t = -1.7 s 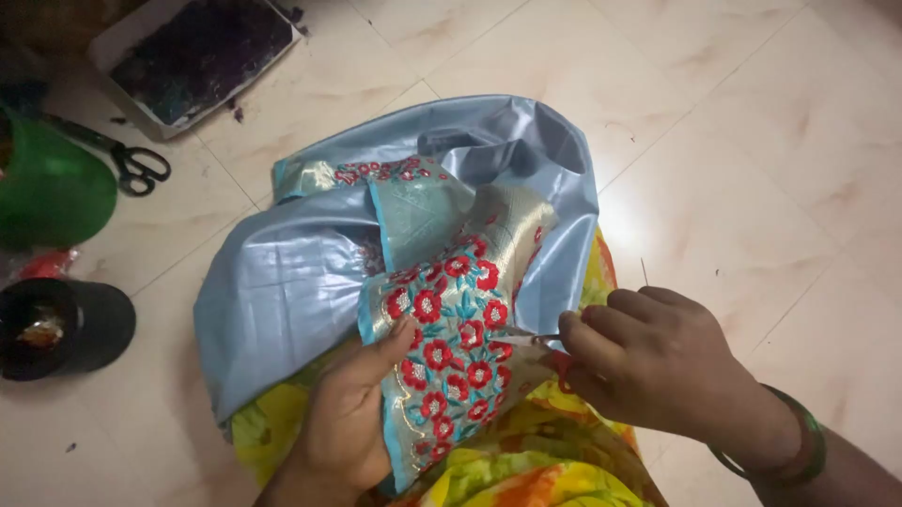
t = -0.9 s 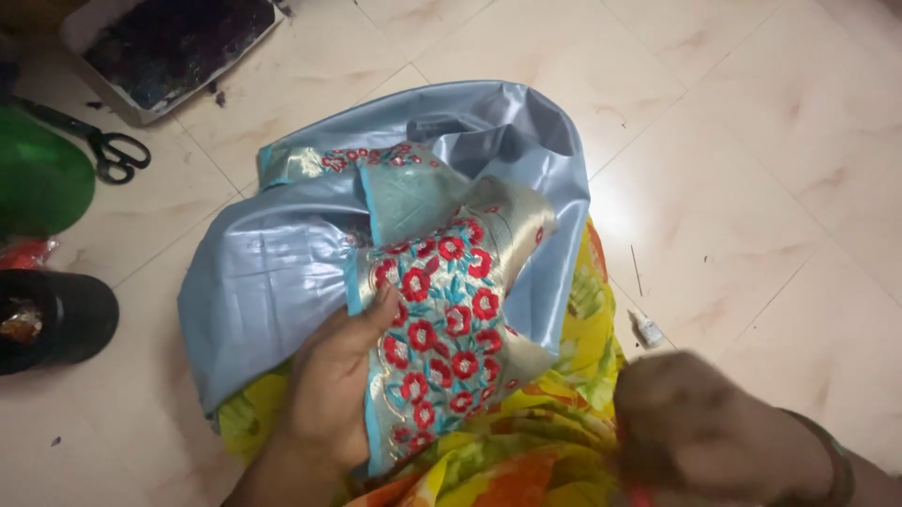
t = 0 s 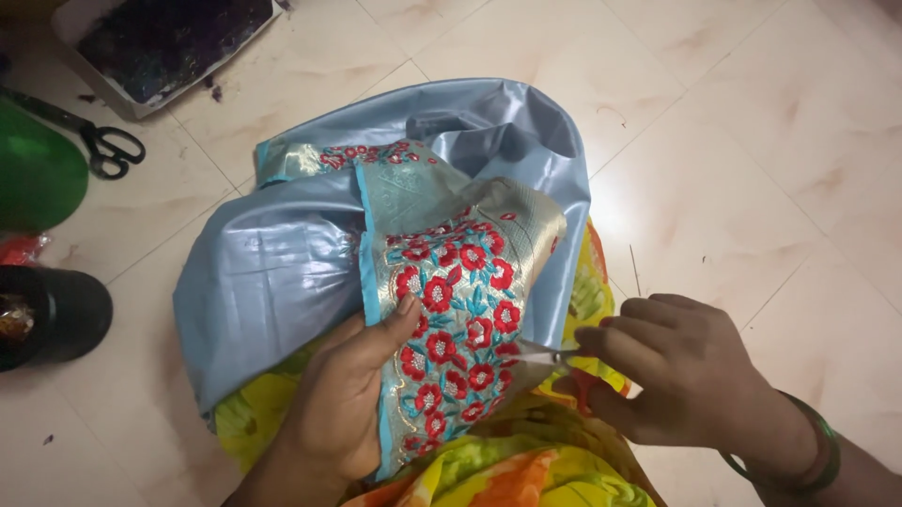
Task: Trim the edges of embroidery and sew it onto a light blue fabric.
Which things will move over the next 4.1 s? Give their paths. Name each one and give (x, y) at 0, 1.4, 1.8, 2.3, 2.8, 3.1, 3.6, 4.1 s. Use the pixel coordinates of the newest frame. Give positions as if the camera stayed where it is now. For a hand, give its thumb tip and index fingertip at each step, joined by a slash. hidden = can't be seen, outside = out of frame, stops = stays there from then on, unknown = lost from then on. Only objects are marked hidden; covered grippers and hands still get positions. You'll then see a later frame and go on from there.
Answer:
small red-handled scissors: (561, 359) (531, 260) (566, 248) (550, 328) (556, 330) (549, 335) (545, 341) (503, 363)
left hand: (404, 300)/(459, 286) (305, 359)/(312, 332) (390, 326)/(399, 277) (370, 371)/(411, 294) (389, 380)/(427, 314) (386, 373)/(432, 312) (364, 384)/(416, 318) (403, 456)/(417, 406)
right hand: (585, 374)/(585, 347) (510, 277)/(509, 210) (546, 251)/(577, 219) (585, 356)/(571, 317) (584, 356)/(574, 323) (582, 359)/(558, 320) (565, 346)/(554, 322) (482, 373)/(487, 314)

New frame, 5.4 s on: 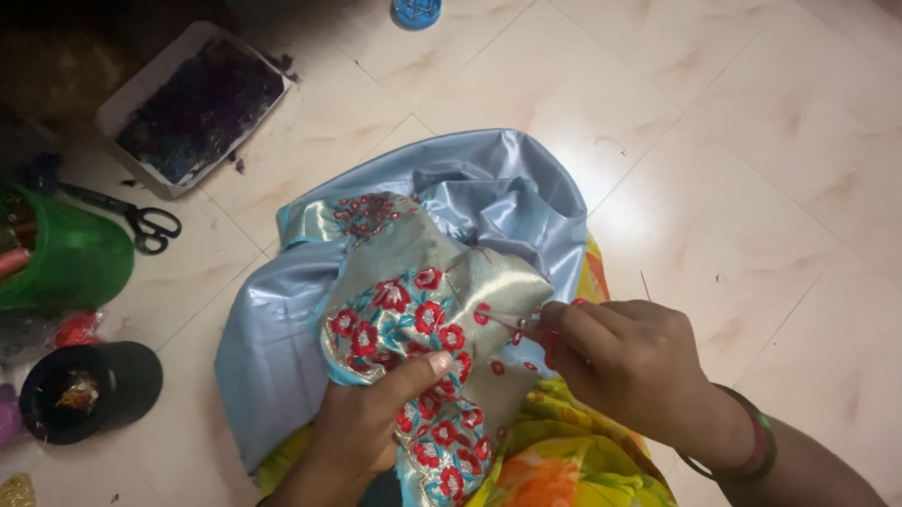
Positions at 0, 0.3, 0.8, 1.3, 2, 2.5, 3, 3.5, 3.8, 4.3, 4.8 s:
small red-handled scissors: (530, 328) (600, 316) (539, 348) (529, 343) (589, 350) (556, 328) (537, 330) (547, 342) (594, 277) (725, 216) (459, 381)
left hand: (438, 365)/(432, 323) (426, 375)/(421, 337) (425, 370)/(428, 340) (424, 376)/(433, 347) (408, 374)/(415, 347) (409, 400)/(413, 355) unknown
right hand: (548, 340)/(549, 320) (584, 318)/(597, 293) (572, 369)/(557, 333) (551, 365)/(545, 333) (588, 363)/(581, 334) (559, 338)/(561, 305) (564, 338)/(556, 314) (567, 360)/(560, 325) (594, 306)/(604, 282) (699, 212)/(725, 193) (467, 443)/(424, 405)

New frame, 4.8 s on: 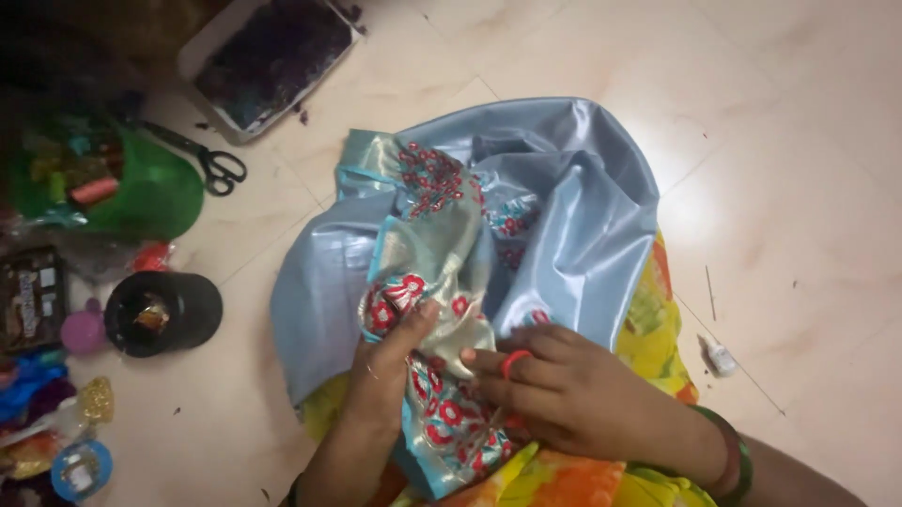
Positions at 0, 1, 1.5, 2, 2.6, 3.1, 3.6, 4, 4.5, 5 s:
light blue fabric with gold border and red floral embroidery: (458, 282) (467, 279) (463, 278) (486, 283) (473, 281) stops
small red-handled scissors: (510, 366) (551, 335) (663, 293) (556, 342) (580, 316) (593, 335) (579, 343) (649, 298) (659, 332) (589, 356)
left hand: (434, 314)/(443, 294) (441, 317)/(450, 310) (389, 304)/(396, 285) (429, 319)/(448, 294) (461, 362)/(481, 357) (459, 394)/(460, 359) (471, 401)/(477, 388) (465, 395)/(474, 375) (454, 394)/(459, 389) (450, 405)/(451, 400)
right hand: (512, 428)/(474, 385) (562, 363)/(564, 331) (627, 303)/(645, 282) (563, 371)/(560, 332) (593, 333)/(567, 271) (609, 345)/(588, 294) (595, 352)/(577, 300) (641, 302)/(639, 275) (646, 348)/(642, 303) (584, 384)/(586, 348)

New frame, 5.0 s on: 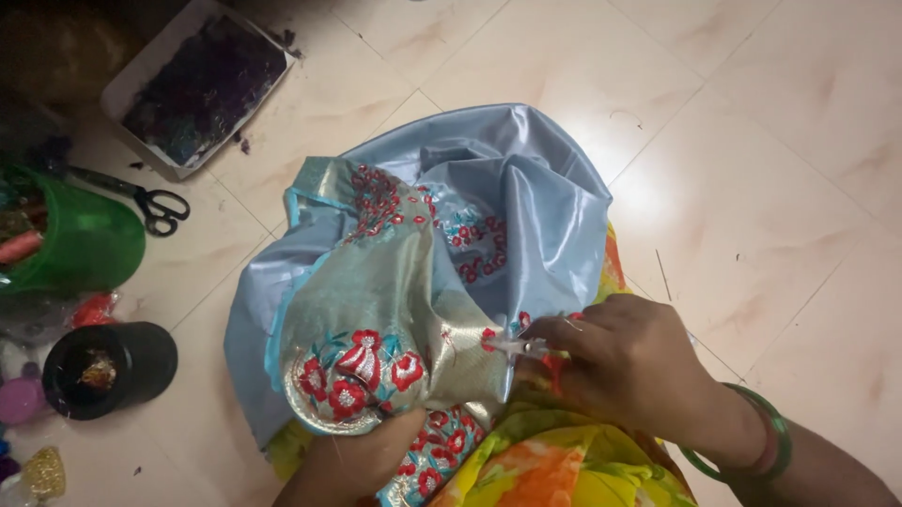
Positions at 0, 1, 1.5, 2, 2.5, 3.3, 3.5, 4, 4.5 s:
light blue fabric with gold border and red floral embroidery: (419, 289) (390, 277) (494, 274) (508, 273) (518, 244) (515, 249) (518, 240) (527, 233) (531, 229)
small red-handled scissors: (538, 349) (608, 239) (812, 233) outside (797, 264) (672, 271) (614, 313) (670, 249) (651, 235)
left hand: (413, 416)/(413, 412) (286, 293)/(303, 271) (494, 293)/(491, 275) (498, 286)/(483, 259) (446, 255)/(432, 243) (579, 224)/(575, 223) (613, 194)/(625, 176) (614, 197)/(611, 197) (619, 203)/(618, 198)
right hand: (537, 378)/(534, 341) (579, 245)/(581, 223) (759, 221)/(790, 197) (870, 194)/(895, 198) (731, 266)/(763, 212) (676, 291)/(683, 270) (617, 345)/(622, 326) (668, 277)/(683, 262) (652, 261)/(667, 250)

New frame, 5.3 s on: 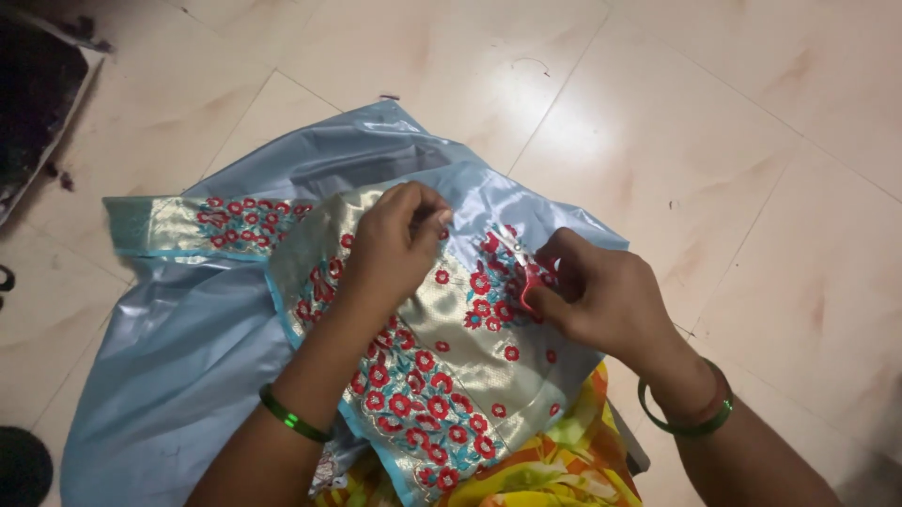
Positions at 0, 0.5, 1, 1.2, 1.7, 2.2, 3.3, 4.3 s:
light blue fabric with gold border and red floral embroidery: (364, 299) (351, 301) (346, 305) (346, 308) (344, 308) (347, 309) (343, 310) (337, 304)
small red-handled scissors: (528, 270) (483, 250) (511, 253) (497, 269) (478, 248) (479, 256) (524, 291) (495, 298)
left hand: (445, 213)/(437, 212) (444, 214)/(435, 208) (430, 239)/(436, 225) (432, 236)/(424, 228) (425, 233)/(421, 225) (460, 279)/(422, 267) (439, 281)/(448, 273) (448, 274)/(442, 266)
right hand: (532, 295)/(547, 267) (496, 278)/(502, 255) (520, 277)/(531, 250) (512, 294)/(522, 265) (492, 267)/(497, 243) (500, 281)/(504, 256) (533, 318)/(536, 284) (507, 331)/(525, 313)

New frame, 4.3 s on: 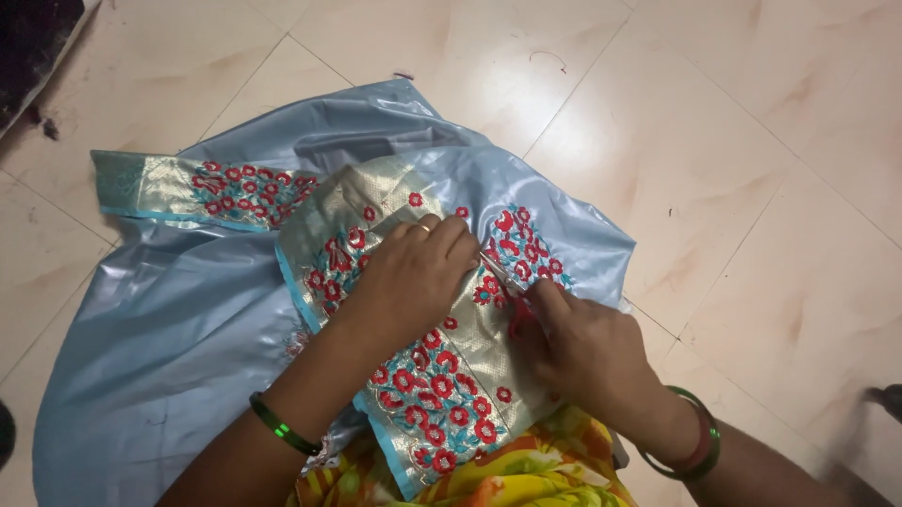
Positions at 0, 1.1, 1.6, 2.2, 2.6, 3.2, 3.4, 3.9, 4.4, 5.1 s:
small red-handled scissors: (512, 292) (530, 280) (545, 307) (530, 286) (537, 290) (549, 318) (531, 319) (522, 291) (528, 282) (535, 290)
left hand: (468, 262)/(462, 253) (465, 266)/(464, 258) (491, 273)/(488, 261) (483, 273)/(482, 259) (441, 227)/(442, 223) (504, 381)/(513, 354) (493, 302)/(474, 259) (486, 304)/(481, 244) (486, 316)/(479, 243) (469, 282)/(473, 277)
right hand: (521, 326)/(542, 309) (539, 311)/(554, 286) (553, 333)/(568, 312) (534, 314)/(550, 300) (543, 318)/(556, 300) (558, 342)/(566, 316) (548, 347)/(553, 321) (543, 316)/(529, 282) (546, 293)/(531, 270) (561, 320)/(557, 296)

